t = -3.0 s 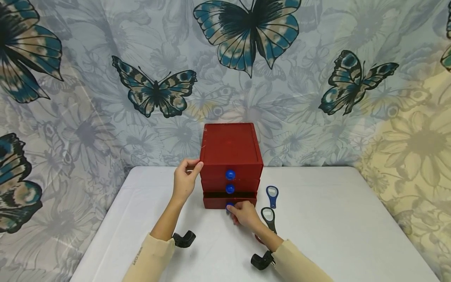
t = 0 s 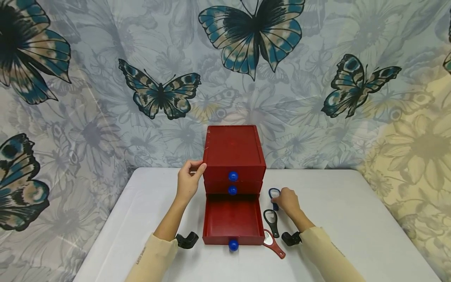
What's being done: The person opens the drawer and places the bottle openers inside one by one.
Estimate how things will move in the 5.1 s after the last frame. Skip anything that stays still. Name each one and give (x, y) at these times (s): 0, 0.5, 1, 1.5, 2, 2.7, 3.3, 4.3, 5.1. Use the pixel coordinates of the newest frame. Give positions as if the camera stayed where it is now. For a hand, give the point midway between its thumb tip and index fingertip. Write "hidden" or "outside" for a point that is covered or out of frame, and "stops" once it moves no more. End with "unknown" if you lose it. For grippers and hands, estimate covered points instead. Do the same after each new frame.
blue bottle opener: (275, 198) (275, 198) (275, 198) (277, 198) (278, 199) (259, 205) (230, 212) (219, 222) (219, 222)
right hand: (283, 201) (285, 203) (284, 205) (285, 202) (287, 202) (267, 211) (238, 217) (225, 224) (261, 207)

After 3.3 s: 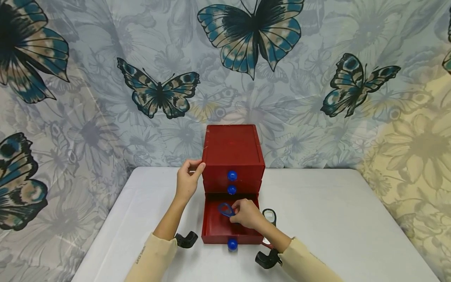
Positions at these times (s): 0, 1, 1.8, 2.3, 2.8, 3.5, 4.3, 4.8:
blue bottle opener: (229, 211) (218, 221) stops
right hand: (237, 217) (224, 224) (260, 206) (277, 208) (277, 226) (281, 227) (280, 225) (281, 223)

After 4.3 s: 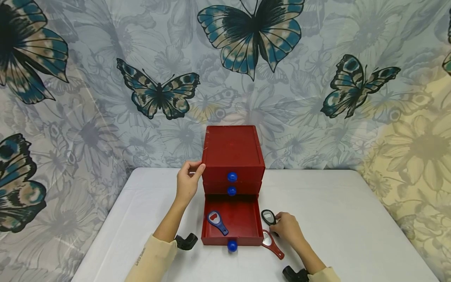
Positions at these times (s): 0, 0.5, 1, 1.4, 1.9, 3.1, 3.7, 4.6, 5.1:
black bottle opener: (271, 221) (272, 220) (269, 218) (264, 215) (253, 214) (231, 214) (231, 216) stops
right hand: (280, 226) (281, 224) (277, 221) (272, 219) (260, 219) (237, 217) (237, 215) (265, 216) (277, 234)

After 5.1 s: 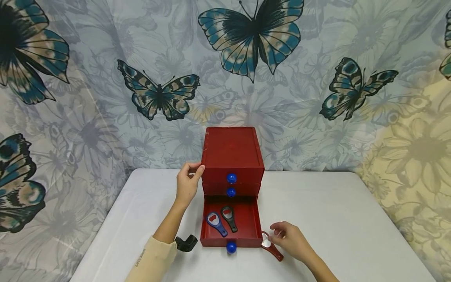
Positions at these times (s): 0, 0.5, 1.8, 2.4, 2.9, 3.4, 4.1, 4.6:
red bottle opener: (271, 247) (270, 245) (283, 237) (279, 233) (274, 223) (265, 219) (249, 215) (241, 211)
right hand: (276, 235) (277, 249) (292, 243) (288, 239) (283, 231) (273, 224) (257, 222) (250, 216)

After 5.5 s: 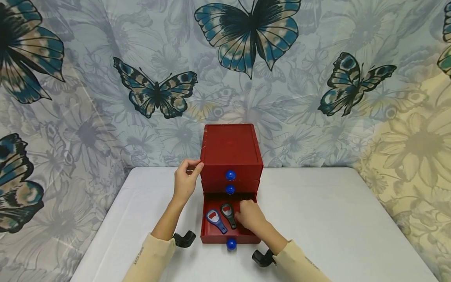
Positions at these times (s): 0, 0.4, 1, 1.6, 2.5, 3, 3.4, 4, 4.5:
red drawer with blue knob: (231, 221) (231, 221) (231, 221) (232, 221) (231, 221) (230, 217) (230, 210) (230, 202) (230, 198)
right hand: (244, 215) (243, 216) (240, 259) (235, 254) (234, 251) (233, 241) (233, 227) (234, 212) (234, 206)

